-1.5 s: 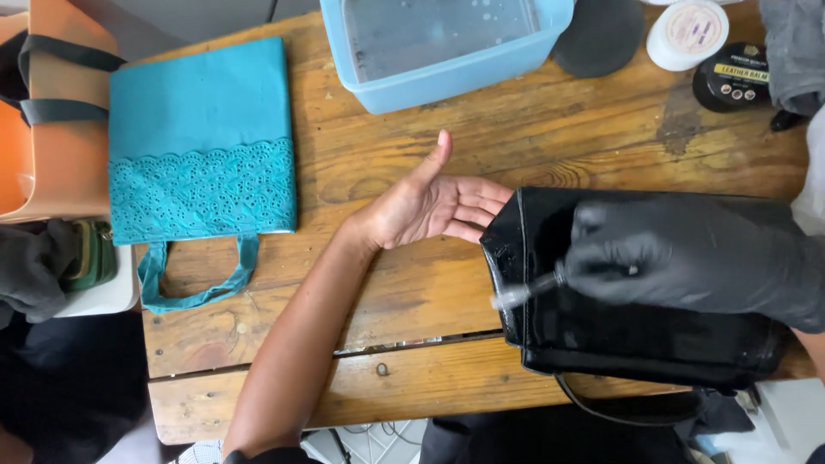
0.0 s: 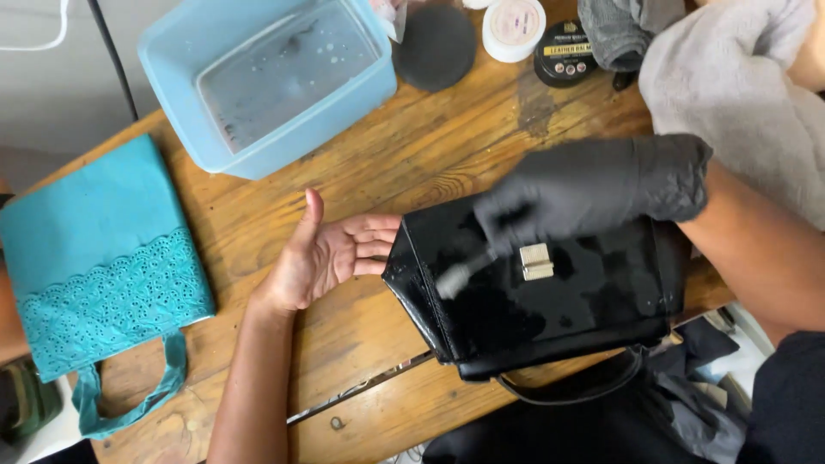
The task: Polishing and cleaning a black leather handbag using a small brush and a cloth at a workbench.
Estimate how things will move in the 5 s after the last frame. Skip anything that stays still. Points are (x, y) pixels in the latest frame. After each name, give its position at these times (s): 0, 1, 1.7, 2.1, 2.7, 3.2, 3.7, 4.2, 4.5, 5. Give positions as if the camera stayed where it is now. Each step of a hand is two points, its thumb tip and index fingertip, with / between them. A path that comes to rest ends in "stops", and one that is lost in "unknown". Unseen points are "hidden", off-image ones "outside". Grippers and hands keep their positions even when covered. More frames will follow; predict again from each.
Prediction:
black leather handbag: (541, 284) (532, 290) (403, 262) (396, 260) (391, 257) stops
clear-handled toothbrush: (480, 263) (457, 139) (276, 54) (374, 94) (540, 210) (525, 226) (546, 287) (542, 277) (552, 210) (549, 219)
left hand: (305, 191)/(407, 226) (387, 252)/(410, 247) (266, 210)/(261, 224) (225, 190)/(276, 205) (232, 191)/(272, 197) (231, 192)/(266, 195) stops
right hand: (493, 251)/(512, 255) (489, 133)/(476, 127) (277, 39)/(285, 35) (402, 90)/(379, 89) (572, 224)/(567, 234) (565, 225)/(535, 221) (583, 292)/(561, 290) (578, 282)/(569, 284) (587, 232)/(570, 227) (581, 233)/(585, 246)

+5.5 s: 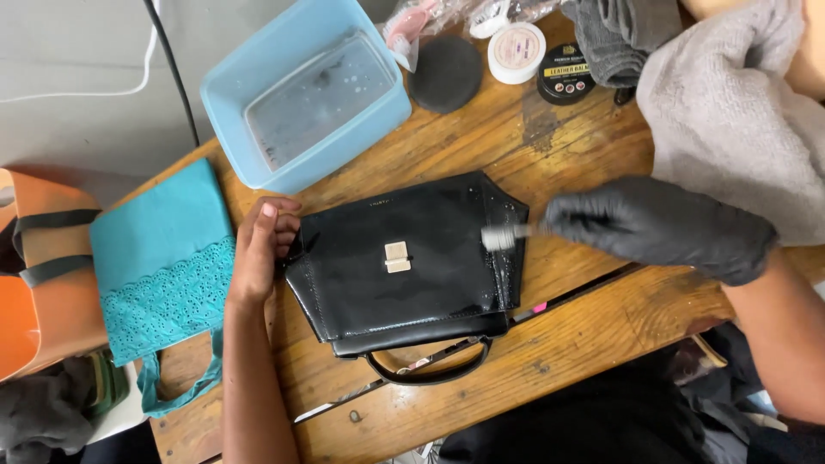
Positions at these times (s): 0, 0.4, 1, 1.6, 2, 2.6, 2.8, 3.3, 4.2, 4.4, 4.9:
clear-handled toothbrush: (534, 231) (537, 191) (539, 207) (561, 230) (519, 217) (496, 213) (480, 227) (424, 231) (439, 222) (449, 252) (491, 242)
left hand: (268, 203)/(297, 211) (270, 203)/(297, 216) (273, 203)/(307, 223) (273, 201)/(301, 222) (283, 197)/(307, 210) (286, 196)/(309, 210) (285, 197)/(307, 211) (285, 196)/(308, 211) (284, 196)/(307, 210) (285, 198)/(308, 212) (275, 204)/(301, 221)
right hand: (560, 235)/(537, 235) (559, 200)/(545, 203) (565, 232)/(555, 211) (574, 263)/(592, 251) (544, 248)/(547, 241) (512, 243)/(526, 241) (493, 251)/(506, 243) (439, 249)/(438, 234) (454, 239)/(446, 219) (466, 277)/(456, 250) (510, 266)/(502, 236)

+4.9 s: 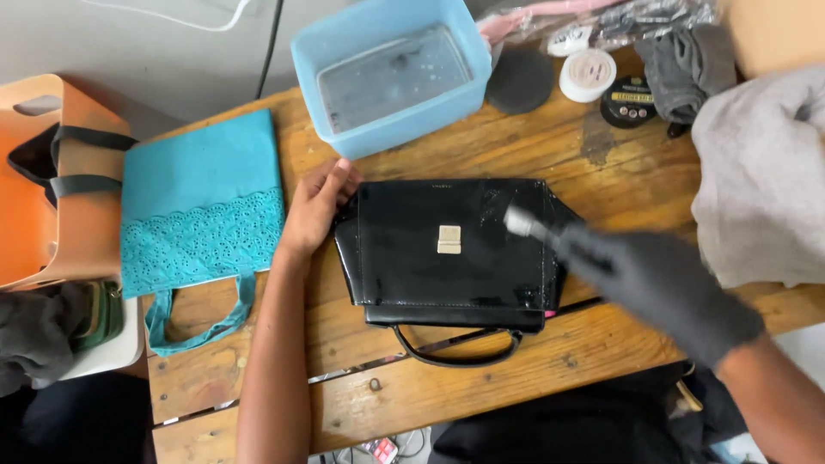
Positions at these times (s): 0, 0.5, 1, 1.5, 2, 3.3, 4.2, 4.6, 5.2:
black leather handbag: (451, 253) (455, 258) (458, 254) (459, 253) (449, 253) (453, 255) (454, 254) (470, 247) (466, 250)
clear-handled toothbrush: (547, 235) (413, 51) (397, 50) (454, 99) (582, 235) (532, 244) (560, 298) (590, 259) (576, 308)
left hand: (344, 161)/(359, 185) (343, 165)/(360, 185) (342, 162)/(352, 190) (344, 163)/(360, 185) (345, 160)/(361, 185) (345, 164)/(361, 189) (345, 164)/(362, 187) (525, 332)/(495, 353) (569, 338)/(515, 354)
right hand: (565, 258)/(555, 233) (432, 45)/(423, 38) (413, 46)/(414, 53) (478, 112)/(467, 103) (611, 253)/(591, 237) (558, 269)/(543, 250) (595, 313)/(569, 296) (617, 290)/(596, 264) (611, 326)/(583, 303)

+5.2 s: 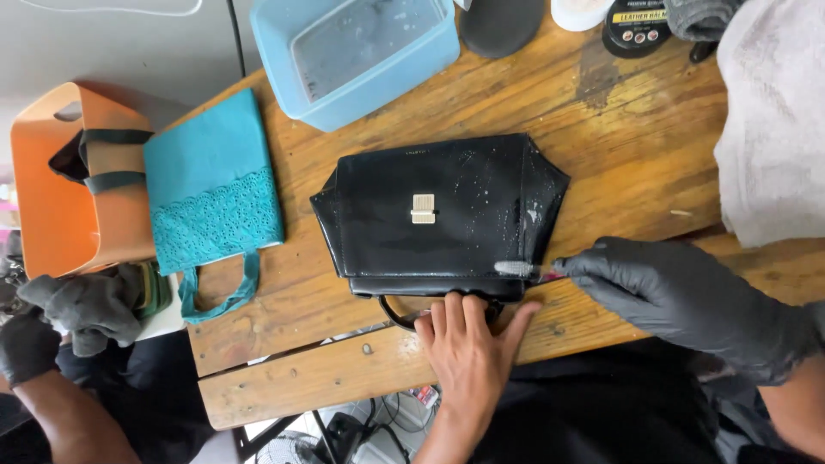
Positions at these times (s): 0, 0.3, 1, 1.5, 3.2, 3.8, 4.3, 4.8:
black leather handbag: (432, 217) (430, 218) (519, 245) (439, 301) (475, 255) (490, 234) (481, 238) (484, 240)
clear-handled toothbrush: (549, 272) (551, 274) (643, 232) (605, 266) (522, 66) stops
light grey towel: (773, 129) (773, 129) (773, 129) (773, 129) (824, 60) (447, 264) (465, 300) (461, 264)
left hand: (541, 303)/(481, 320) (520, 303)/(471, 327) (489, 288)/(430, 246) (464, 255)/(489, 201) (373, 316)/(365, 299) (377, 316)/(375, 307) (382, 312)/(375, 321) (383, 313)/(380, 315)
right hand: (585, 291)/(555, 267) (594, 305)/(571, 276) (674, 278)/(658, 231) (651, 277)/(649, 255) (700, 118)/outside (396, 316)/(331, 275) (415, 310)/(347, 257) (414, 310)/(348, 301)

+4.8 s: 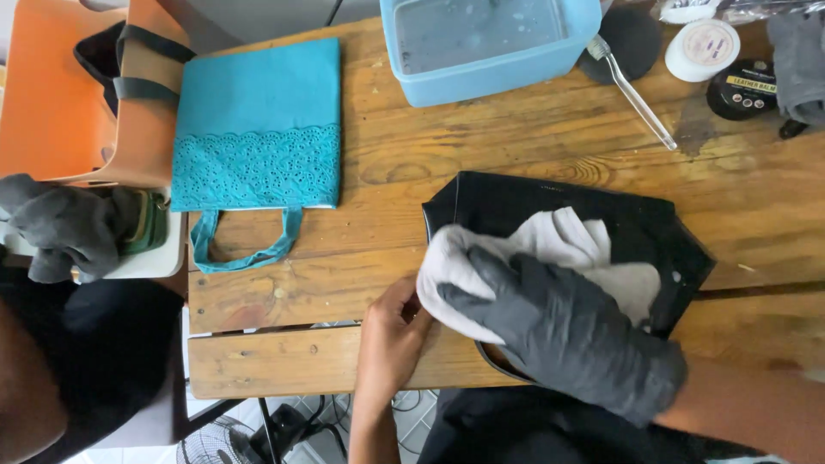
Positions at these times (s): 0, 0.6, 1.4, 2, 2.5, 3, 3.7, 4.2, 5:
black leather handbag: (565, 251) (552, 281) (555, 268) (569, 256) (570, 257) (554, 265) (548, 271) (545, 267) (588, 266)
light grey towel: (528, 271) (554, 196) (609, 280) (600, 293) (636, 292) (683, 336) (739, 269) (732, 274) (794, 268)
left hand: (440, 303)/(436, 305) (509, 332)/(419, 260) (482, 323)/(442, 276) (505, 325)/(451, 254) (475, 298)/(464, 259) (454, 262)/(440, 257) (451, 267)/(440, 262) (451, 264)/(441, 262) (639, 347)/(638, 335)
right hand: (507, 303)/(439, 279) (511, 228)/(469, 191) (606, 341)/(545, 269) (572, 320)/(546, 285) (557, 309)/(518, 273) (692, 352)/(639, 314) (716, 310)/(740, 247) (709, 338)/(710, 263) (776, 325)/(799, 258)

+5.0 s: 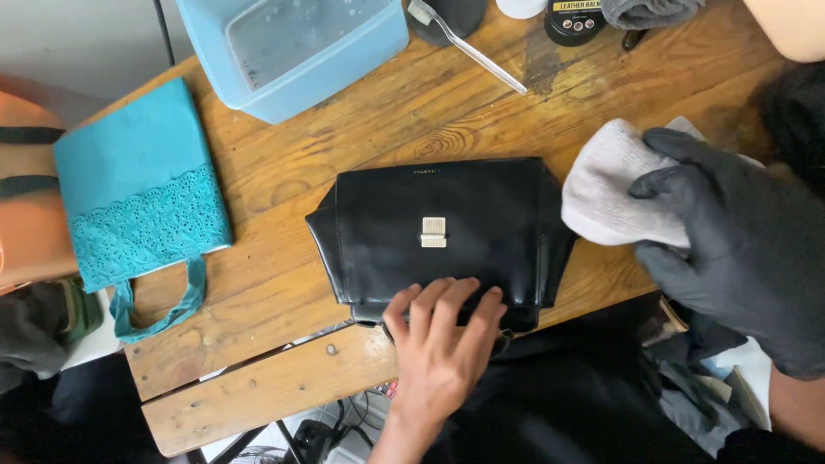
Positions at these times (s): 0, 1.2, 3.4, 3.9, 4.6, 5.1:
black leather handbag: (438, 241) (438, 239) (443, 239) (433, 235) (419, 256) (408, 282)
light grey towel: (632, 187) (660, 239) hidden hidden (697, 241) (714, 181)
left hand: (501, 306)/(496, 296) (521, 337)/(494, 336) (576, 388)/(574, 370) (520, 323)/(485, 335) (510, 351)/(459, 354) (134, 195)/(140, 284)
right hand: (636, 245)/(636, 175) (630, 279)/(626, 215) unknown

